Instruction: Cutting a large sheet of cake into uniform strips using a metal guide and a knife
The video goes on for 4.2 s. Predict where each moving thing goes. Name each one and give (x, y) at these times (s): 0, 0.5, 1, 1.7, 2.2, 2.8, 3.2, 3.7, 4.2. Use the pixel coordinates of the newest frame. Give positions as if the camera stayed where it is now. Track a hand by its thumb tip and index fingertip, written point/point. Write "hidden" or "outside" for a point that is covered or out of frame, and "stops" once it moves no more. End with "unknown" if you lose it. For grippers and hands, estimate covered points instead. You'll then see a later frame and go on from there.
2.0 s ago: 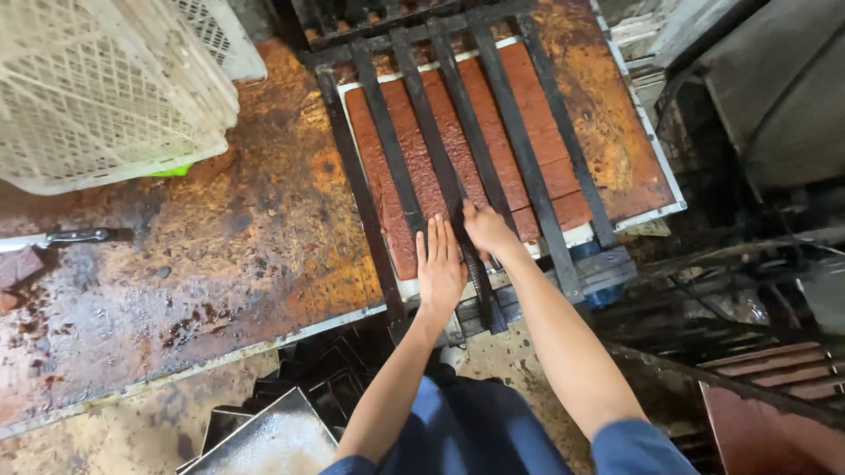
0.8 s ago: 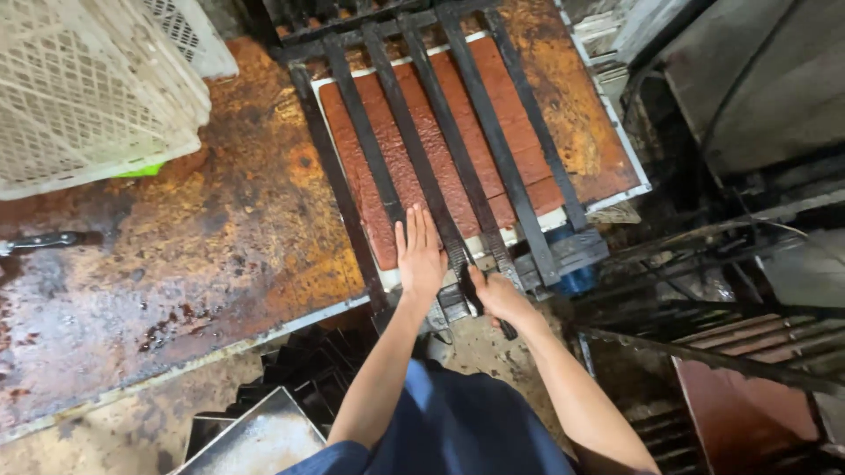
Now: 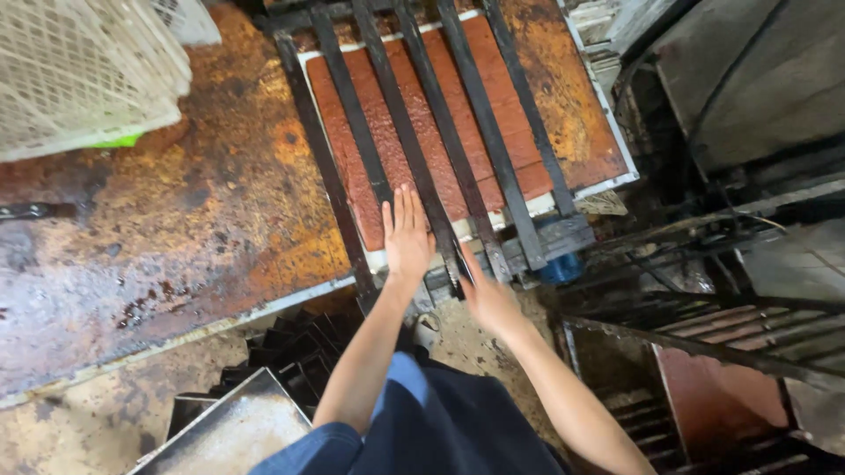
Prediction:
long knife with black handle: (463, 264) (466, 268) (482, 305) (382, 117) (353, 100) (364, 118) (359, 100) (358, 107) (373, 144)
left hand: (430, 235)/(413, 191) (430, 236)/(413, 193) (431, 234)/(413, 191) (391, 256)/(373, 215) (393, 256)/(371, 200) (341, 128)/(336, 103) (337, 91)/(329, 65) stops
right hand: (457, 275)/(456, 237) (465, 296)/(463, 251) (486, 342)/(482, 296) (392, 168)/(401, 148) (343, 119)/(343, 83) (363, 125)/(361, 90) (349, 112)/(351, 77) (354, 118)/(355, 84) (370, 152)/(370, 117)

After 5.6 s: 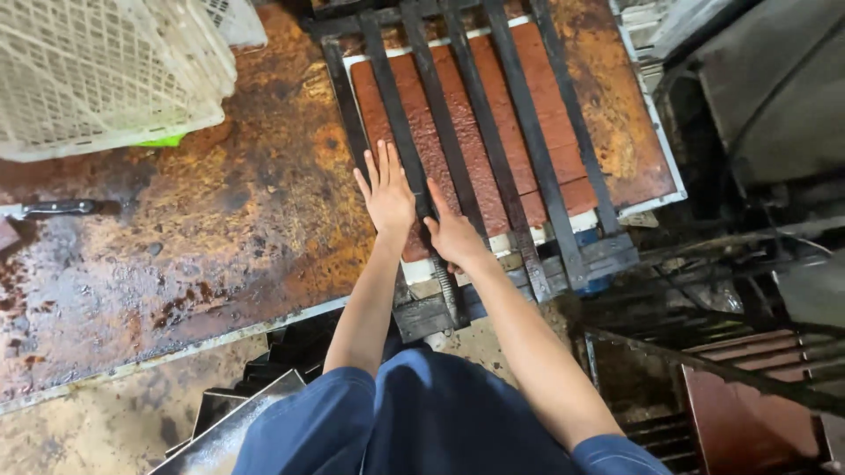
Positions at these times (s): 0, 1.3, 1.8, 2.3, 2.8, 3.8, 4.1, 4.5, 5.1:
long knife with black handle: (432, 211) (437, 224) (443, 245) (455, 279) (476, 321) (568, 325) (483, 304) (485, 340) (455, 281)
black slatted metal cutting guide: (465, 145) (465, 145) (465, 145) (465, 145) (465, 145) (504, 86) outside outside outside
left hand: (402, 168)/(391, 141) (414, 212)/(400, 186) (412, 211)/(398, 186) (413, 212)/(399, 186) (415, 210)/(400, 186) (402, 136)/(500, 98) (450, 121)/(490, 85) (429, 236)/(421, 205) (420, 255)/(429, 230)
right hand: (420, 222)/(423, 175) (431, 213)/(435, 224) (431, 219)/(432, 255) (446, 258)/(452, 292) (480, 329)/(479, 361) (560, 377)/(560, 397) (502, 340)/(501, 362) (479, 346)/(485, 357) (462, 313)/(465, 329)

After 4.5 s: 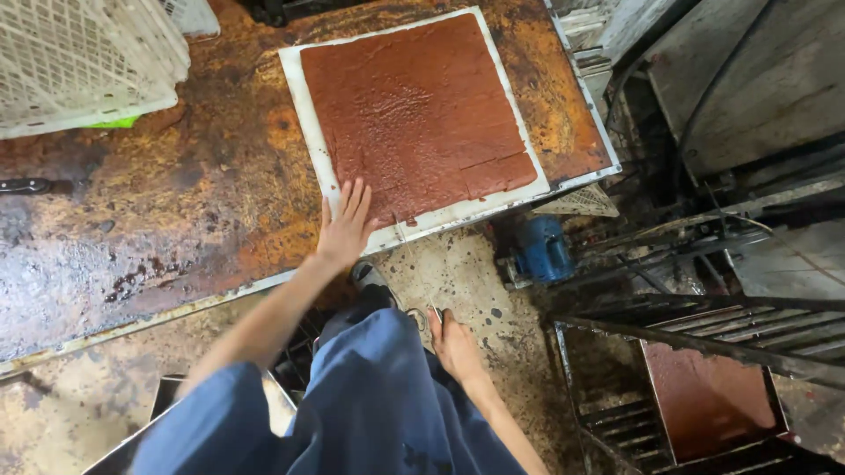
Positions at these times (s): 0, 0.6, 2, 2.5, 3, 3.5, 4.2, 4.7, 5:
long knife with black handle: (434, 311) (404, 255) (595, 149) (523, 100) (488, 117) (412, 212) (395, 217) (408, 224) (418, 227)
left hand: (378, 214)/(370, 184) (370, 232)/(377, 207) (485, 191)/(482, 150) (503, 183)/(474, 145) (355, 166)/(323, 171) (359, 221)/(331, 219) (366, 209)/(348, 204) stops
right hand: (427, 315)/(436, 329) (409, 283)/(416, 302) (549, 180)/(555, 179) (526, 146)/(534, 152) (519, 155)/(519, 153) (453, 230)/(438, 214) (427, 238)/(429, 230) (441, 243)/(447, 238) (445, 246)/(455, 242)

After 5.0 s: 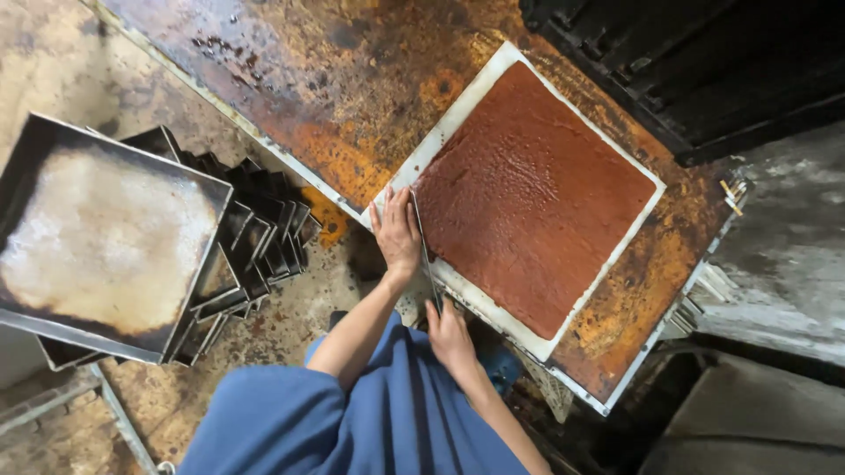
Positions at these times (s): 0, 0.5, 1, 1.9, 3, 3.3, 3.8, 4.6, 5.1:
long knife with black handle: (426, 257) (417, 235) (464, 247) (441, 184) (447, 227) (452, 235) (446, 238) (455, 291) (516, 308)
left hand: (410, 202)/(406, 184) (407, 202)/(405, 186) (414, 200)/(408, 182) (433, 175)/(428, 157) (441, 201)/(437, 176) (440, 202)/(436, 177) (443, 222)/(442, 198) (446, 221)/(442, 198) (432, 191)/(413, 167)
right hand: (425, 293)/(434, 298) (423, 280)/(433, 288) (467, 298)/(478, 293) (440, 226)/(454, 233) (448, 263)/(464, 266) (449, 275)/(464, 279) (452, 294)/(466, 300) (463, 348)/(471, 352) (515, 362)/(527, 355)

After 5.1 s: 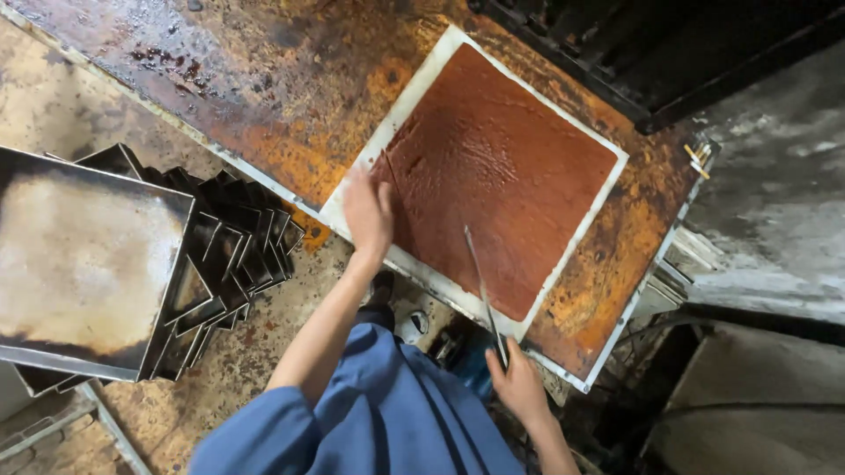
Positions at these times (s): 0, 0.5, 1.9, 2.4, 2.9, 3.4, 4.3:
long knife with black handle: (485, 297) (419, 150) (423, 166) (426, 181) (441, 226) (441, 238) (454, 277)
left hand: (387, 188)/(365, 166) (411, 136)/(402, 112) (403, 145)/(402, 116) (431, 196)/(425, 169) (429, 196)/(421, 171) (436, 219)/(424, 194) (440, 234)/(434, 212)
right hand: (486, 352)/(500, 343) (424, 191)/(440, 195) (428, 206)/(445, 214) (434, 223)/(449, 234) (442, 260)/(457, 270) (444, 265)/(459, 272) (458, 319)/(470, 326)

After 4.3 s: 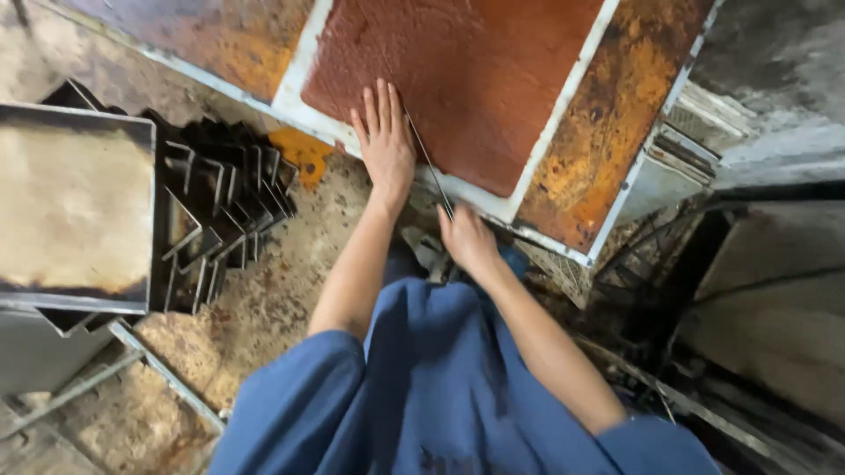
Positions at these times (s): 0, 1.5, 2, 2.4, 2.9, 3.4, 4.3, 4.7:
long knife with black handle: (428, 161) (440, 109) outside outside outside outside (419, 57) (430, 79)
left hand: (405, 114)/(391, 85) (358, 16)/outside outside outside outside outside (418, 70)/(408, 36) (430, 92)/(418, 63)
right hand: (437, 205)/(454, 214) (441, 169)/(453, 173) (404, 26)/(432, 33) (393, 10)/(416, 20) outside/(403, 1) (396, 17)/(417, 31) (431, 103)/(452, 115) (437, 117)/(458, 130)

